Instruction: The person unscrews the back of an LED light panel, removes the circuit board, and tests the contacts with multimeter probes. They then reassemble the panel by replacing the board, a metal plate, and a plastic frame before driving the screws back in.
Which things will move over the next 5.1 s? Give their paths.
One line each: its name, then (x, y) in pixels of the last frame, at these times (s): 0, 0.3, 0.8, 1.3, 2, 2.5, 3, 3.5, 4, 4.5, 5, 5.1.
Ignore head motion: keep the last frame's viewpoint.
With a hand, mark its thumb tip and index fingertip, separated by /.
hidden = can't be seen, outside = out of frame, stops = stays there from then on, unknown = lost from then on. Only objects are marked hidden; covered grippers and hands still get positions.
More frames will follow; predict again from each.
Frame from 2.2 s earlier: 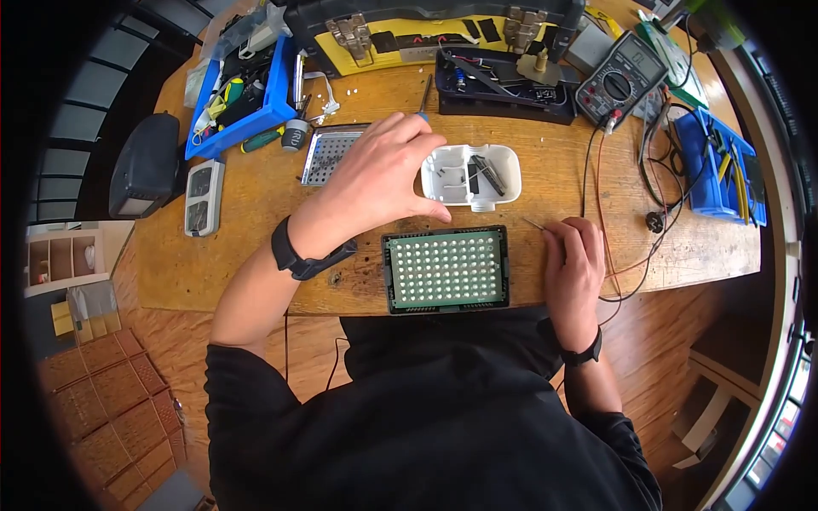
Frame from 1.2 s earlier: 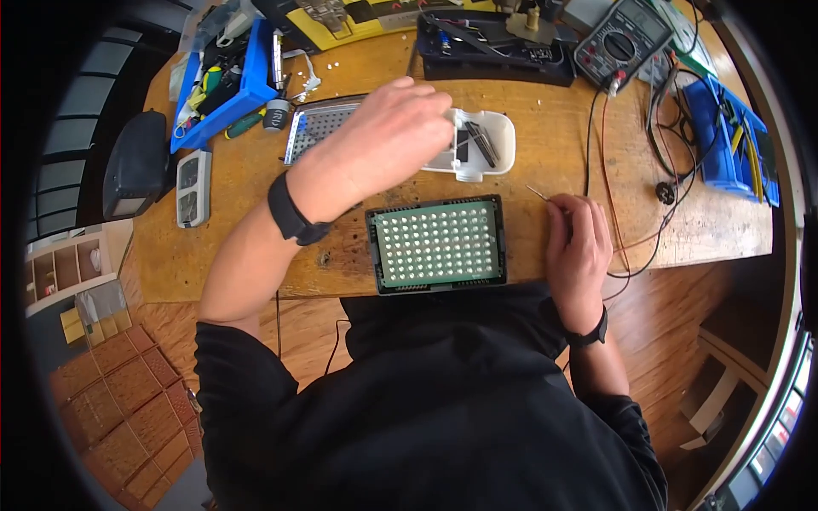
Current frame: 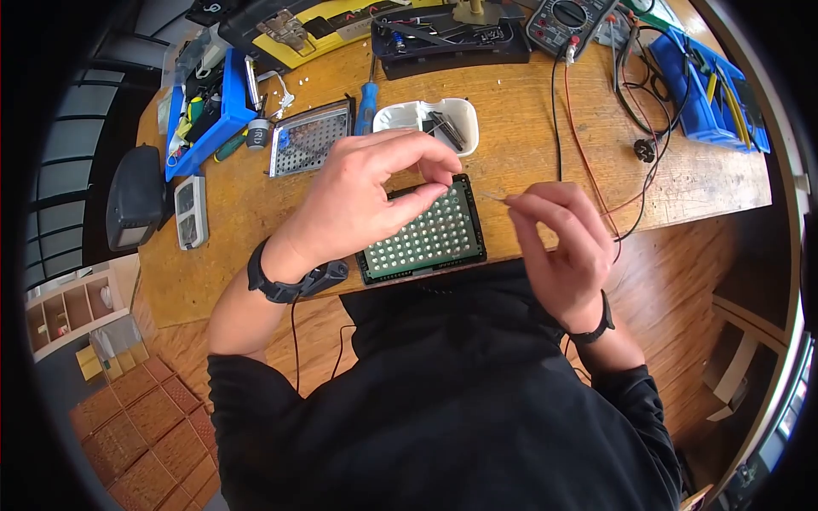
thin metal screwdriver bit: (496, 198) (470, 204) (468, 203) (466, 205) (464, 207) (465, 209) (460, 190) hidden hidden hidden (468, 179) (490, 181)
tiny screw: (452, 183) (449, 198) (450, 198) (448, 200) (447, 204) (450, 204) hidden hidden hidden hidden hidden hidden
left hand: (436, 187)/(451, 168) (436, 201)/(450, 176) (436, 200)/(451, 177) (435, 200)/(455, 180) (438, 203)/(455, 190) (438, 206)/(449, 185) (451, 198)/(465, 174) (458, 183)/(462, 153) (455, 184)/(461, 160) (461, 185)/(464, 158) (459, 185)/(466, 160) (459, 195)/(460, 179)
right hand: (518, 205)/(518, 191) (495, 215)/(492, 201) (494, 215)/(491, 202) (490, 218)/(488, 203) (488, 218)/(485, 206) (483, 219)/(489, 205) (469, 205)/(464, 183) (474, 187)/(466, 173) (476, 195)/(469, 179) (470, 188)/(468, 178) (484, 181)/(491, 169) (503, 181)/(511, 173)

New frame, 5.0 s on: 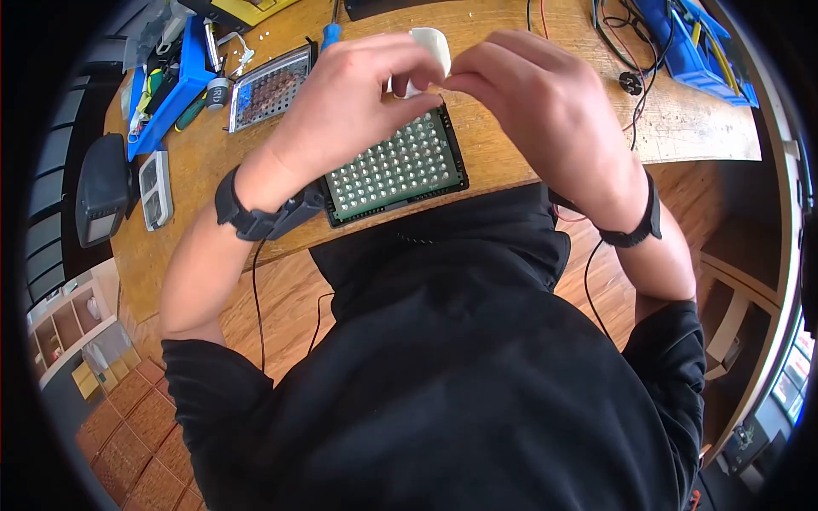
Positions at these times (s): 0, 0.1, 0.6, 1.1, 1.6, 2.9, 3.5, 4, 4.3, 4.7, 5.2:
thin metal screwdriver bit: (440, 84) (465, 86) (476, 109) (470, 113) (458, 109) stops
left hand: (430, 104)/(437, 75) (432, 115)/(432, 96) (428, 117)/(426, 105) (433, 120)/(432, 106) (435, 119)/(435, 106) (433, 110)/(433, 101) (430, 113)/(435, 101) (431, 95)/(436, 78) (428, 101)/(435, 90) stops
right hand: (458, 84)/(465, 71) (481, 86)/(489, 75) (490, 114)/(503, 101) (481, 120)/(492, 110) (472, 114)/(482, 105) (469, 122)/(477, 111) stops

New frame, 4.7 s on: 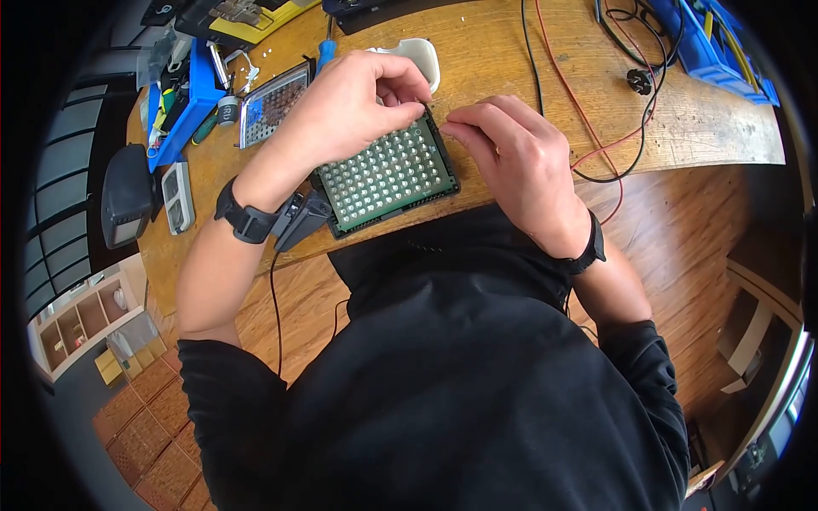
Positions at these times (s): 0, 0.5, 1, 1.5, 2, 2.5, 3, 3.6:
thin metal screwdriver bit: (440, 125) (439, 126) (447, 123) (422, 102) (417, 108) (418, 109) (418, 111) (408, 118)
left hand: (418, 111)/(422, 103) (421, 116)/(424, 108) (408, 133)/(407, 100) (424, 235)/(400, 162) (421, 221)/(402, 157) (418, 215)/(401, 158) (417, 215)/(402, 157) (412, 214)/(402, 158)
right hand: (452, 134)/(460, 125) (450, 136)/(456, 124) (461, 121)/(468, 113) (442, 94)/(439, 85) (433, 102)/(430, 94) (433, 105)/(429, 96) (434, 107)/(427, 98) (428, 124)/(422, 109)

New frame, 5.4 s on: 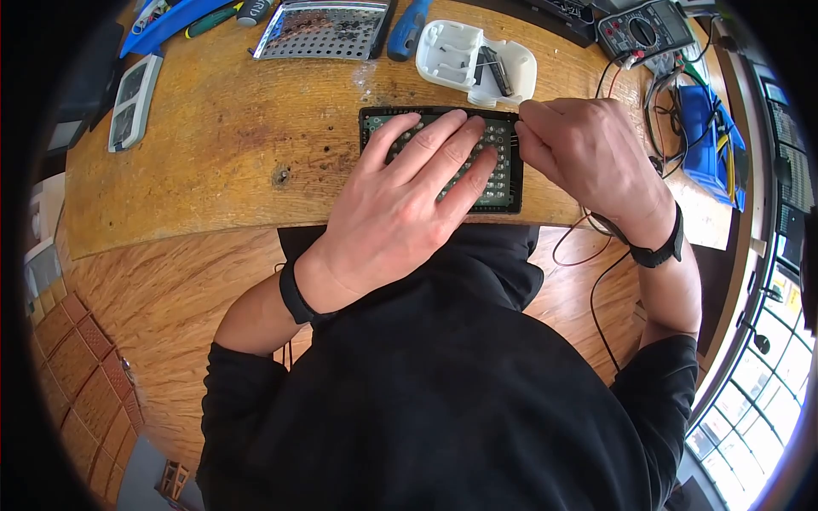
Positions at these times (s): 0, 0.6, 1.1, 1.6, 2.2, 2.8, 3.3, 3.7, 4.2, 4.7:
thin metal screwdriver bit: hidden (547, 117) (538, 146) (553, 155) (546, 156) (545, 155) hidden hidden hidden hidden
right hand: (516, 136)/(544, 135) (551, 113)/(573, 138) (552, 156)/(541, 163) (562, 155)/(546, 167) (554, 157)/(541, 170) (552, 155)/(539, 172) unknown

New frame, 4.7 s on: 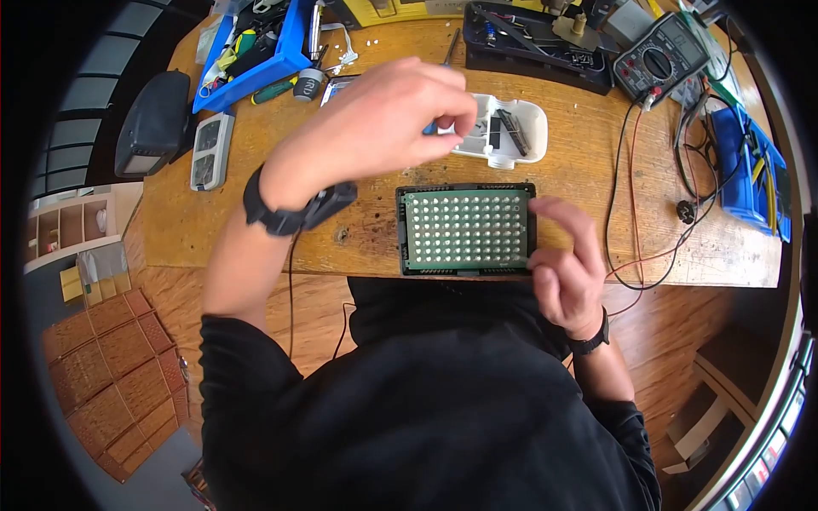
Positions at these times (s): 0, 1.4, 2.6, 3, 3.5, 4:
thin metal screwdriver bit: hidden (497, 257) (463, 253) (459, 252) (454, 251) hidden
LED panel in black housing: (467, 230) (498, 217) stops
left hand: (446, 137)/(441, 129) (433, 253)/(427, 248) (440, 253)/(441, 238) (437, 249)/(440, 236) (429, 247)/(443, 237) (420, 247)/(428, 239)
right hand: (537, 254)/(540, 252) (513, 269)/(503, 238) (476, 262)/(471, 245) (475, 259)/(470, 236) (471, 262)/(466, 245) (499, 246)/(471, 220)

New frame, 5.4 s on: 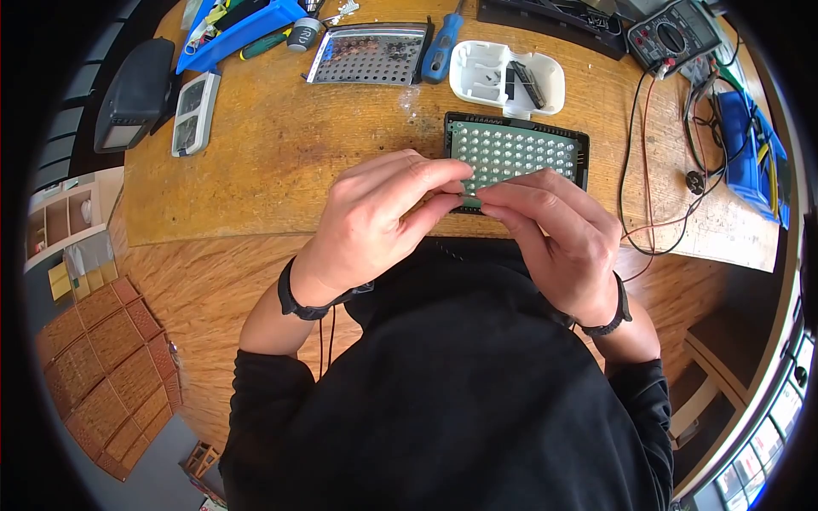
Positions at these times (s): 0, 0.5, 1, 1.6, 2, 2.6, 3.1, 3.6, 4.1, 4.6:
left hand: (445, 195)/(465, 167) (443, 195)/(466, 175) (437, 192)/(457, 168) (433, 187)/(456, 166) (430, 190)/(455, 169) (423, 194)/(446, 169) (422, 196)/(446, 165) (429, 200)/(450, 172) (426, 196)/(454, 162) (421, 196)/(453, 154)
right hand: (487, 209)/(488, 190) (479, 212)/(475, 195) (478, 211)/(456, 186) (464, 201)/(460, 184) (467, 203)/(458, 187) (468, 206)/(458, 193) (465, 207)/(457, 194) (459, 209)/(453, 195) (464, 213)/(448, 192) (447, 206)/(451, 193)

